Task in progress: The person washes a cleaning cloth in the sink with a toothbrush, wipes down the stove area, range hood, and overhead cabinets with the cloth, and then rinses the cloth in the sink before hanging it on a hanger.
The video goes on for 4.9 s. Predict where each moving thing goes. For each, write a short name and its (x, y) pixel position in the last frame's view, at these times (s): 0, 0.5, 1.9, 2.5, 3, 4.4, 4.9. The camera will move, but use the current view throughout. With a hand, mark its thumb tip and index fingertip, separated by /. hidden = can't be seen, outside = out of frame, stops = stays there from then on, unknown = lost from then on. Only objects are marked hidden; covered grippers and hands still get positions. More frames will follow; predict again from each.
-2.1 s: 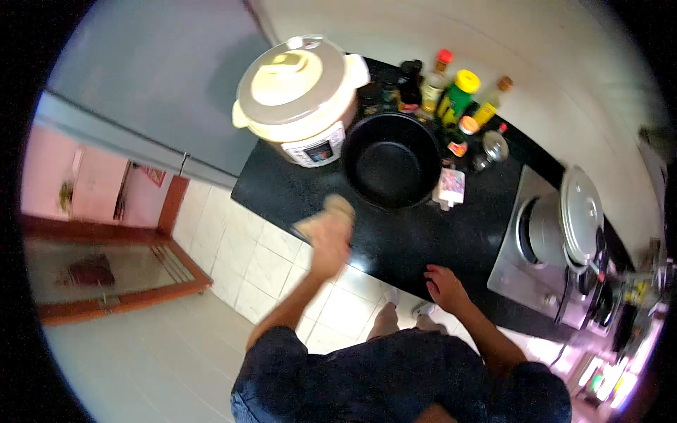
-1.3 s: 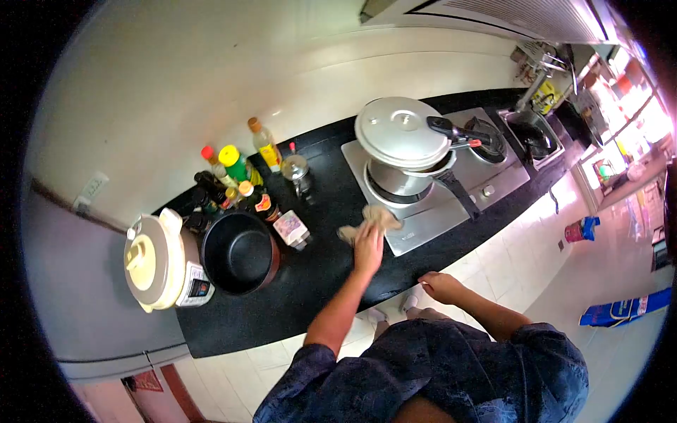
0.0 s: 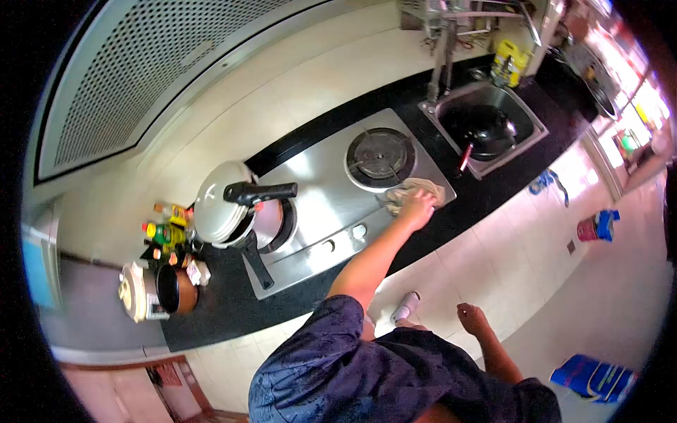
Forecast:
beige cleaning cloth: (415, 195) (328, 194) (143, 113) (113, 120) (123, 134) hidden hidden
left hand: (430, 208)/(430, 201) (339, 200)/(337, 201) (164, 87)/(163, 83) (130, 107)/(122, 95) (145, 109)/(141, 100) unknown
right hand: (460, 311)/(459, 309) (462, 306)/(461, 305) (436, 256)/(436, 257) (462, 238)/(461, 237) (476, 240)/(472, 243) (467, 238)/(464, 236) (467, 246)/(465, 249)

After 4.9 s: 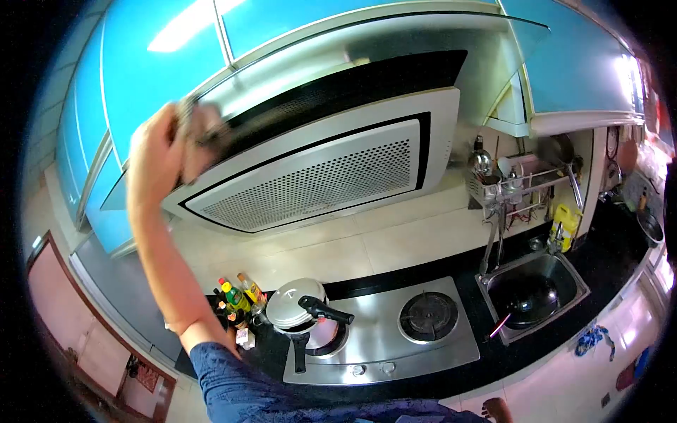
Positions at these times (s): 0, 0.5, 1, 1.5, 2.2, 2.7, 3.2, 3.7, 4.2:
beige cleaning cloth: (197, 135) (494, 42) (110, 202) (205, 148) (211, 232) (243, 239) (275, 239) (351, 222) (444, 196)
left hand: (195, 116)/(187, 117) (487, 45)/(478, 34) (113, 193)/(107, 190) (209, 164)/(196, 162) (208, 226)/(211, 225) (245, 231)/(246, 231) (273, 228)/(271, 226) (351, 213)/(354, 203) (444, 191)/(446, 186)
right hand: (483, 402)/(481, 405) (481, 386)/(479, 389) (473, 399)/(471, 397) (448, 411)/(449, 402) (462, 416)/(462, 414) outside outside outside outside

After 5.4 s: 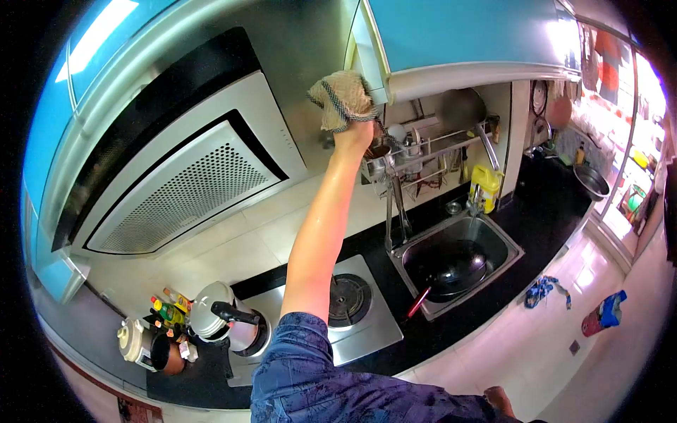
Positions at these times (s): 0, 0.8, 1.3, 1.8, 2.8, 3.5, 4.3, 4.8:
beige cleaning cloth: (342, 99) (340, 120) (424, 38) (399, 70) (311, 161) (464, 88) (429, 215) (492, 246)
left hand: (366, 94)/(363, 82) (374, 121)/(372, 112) (420, 53)/(406, 54) (411, 77)/(409, 79) (324, 172)/(333, 171) (460, 111)/(456, 98) (428, 187)/(423, 188) (505, 245)/(501, 251)
right hand: (483, 394)/(482, 395) outside (505, 398)/(501, 404) (527, 365)/(524, 372) (529, 353)/(527, 360) (506, 377)/(504, 382) (538, 389)/(539, 393) (548, 292)/(545, 293)

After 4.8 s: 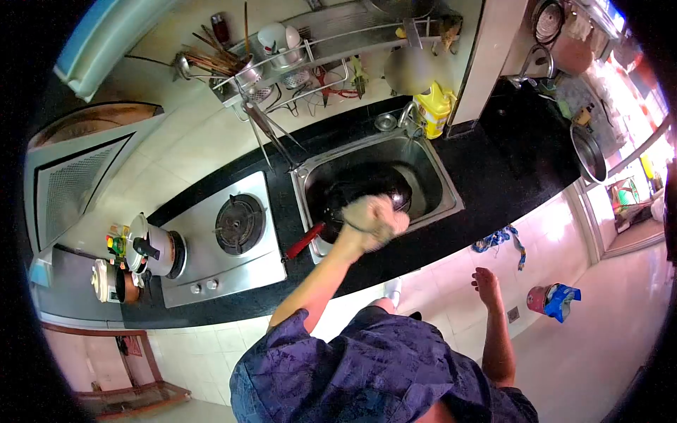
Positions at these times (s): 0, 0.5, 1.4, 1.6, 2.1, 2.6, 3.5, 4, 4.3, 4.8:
beige cleaning cloth: (376, 216) (400, 242) (385, 106) (368, 51) (360, 46) (350, 53) (362, 52) (416, 94) (421, 62) (404, 51)
left hand: (395, 222)/(389, 226) (416, 239)/(413, 250) (356, 168)/(355, 165) (329, 179)/(330, 176) (311, 192)/(313, 188) (307, 201)/(309, 197) (331, 115)/(331, 107) (409, 54)/(404, 37) (403, 50)/(396, 30) (390, 45)/(387, 26)
right hand: (477, 274)/(474, 271) (481, 303)/(479, 303) (391, 117)/(394, 104) (346, 66)/(361, 50) (346, 37)/(361, 35) (344, 62)/(350, 52) (367, 64)/(366, 48) (425, 85)/(426, 76) (428, 62)/(437, 45) (393, 47)/(403, 40)

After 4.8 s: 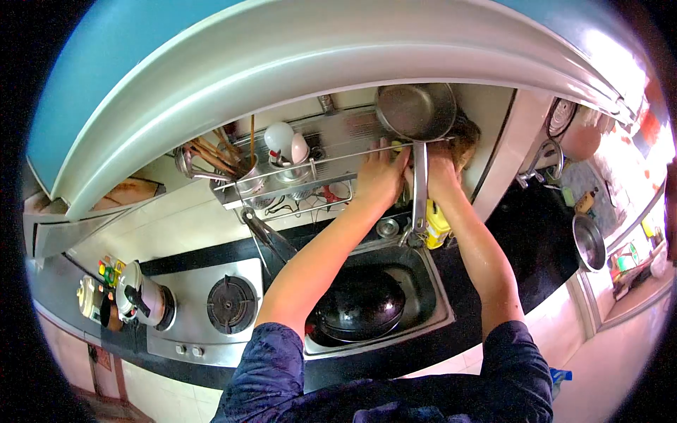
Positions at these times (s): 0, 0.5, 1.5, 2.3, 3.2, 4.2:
beige cleaning cloth: (415, 174) (411, 175) (431, 176) (418, 175) (434, 176) (396, 220)
left hand: (400, 168)/(401, 145) (404, 169)/(399, 151) (403, 168)/(403, 148) (400, 173)/(395, 143) (419, 172)/(428, 155) (386, 210)/(384, 196)
right hand: (403, 169)/(415, 158) (424, 171)/(421, 155) (446, 187)/(442, 173) (425, 166)/(436, 155) (442, 145)/(445, 146) (403, 198)/(401, 192)

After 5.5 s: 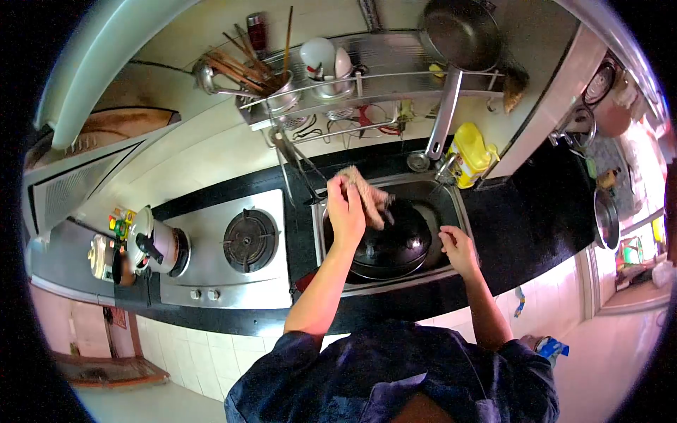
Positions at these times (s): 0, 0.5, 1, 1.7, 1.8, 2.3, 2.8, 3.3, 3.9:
beige cleaning cloth: (367, 197) (360, 172) (325, 179) (387, 163) (405, 157) (378, 163) (337, 174) (376, 169) (416, 180)
round metal sink strainer: (419, 162) (419, 162) (415, 168) (409, 178) (412, 177) (427, 176) (406, 162) stops
left hand: (351, 183)/(347, 179) (382, 171)/(379, 164) (328, 179)/(323, 172) (395, 172)/(393, 163) (419, 167)/(418, 160) (379, 166)/(376, 161) (347, 179)/(345, 176) (385, 172)/(386, 166) (421, 183)/(418, 180)
right hand: (442, 235)/(442, 229) (488, 252)/(487, 249) (464, 197)/(462, 193) (412, 187)/(407, 180) (424, 192)/(419, 184) (432, 187)/(426, 175) (406, 171)/(409, 159) (476, 167)/(478, 161) (474, 135)/(475, 133)

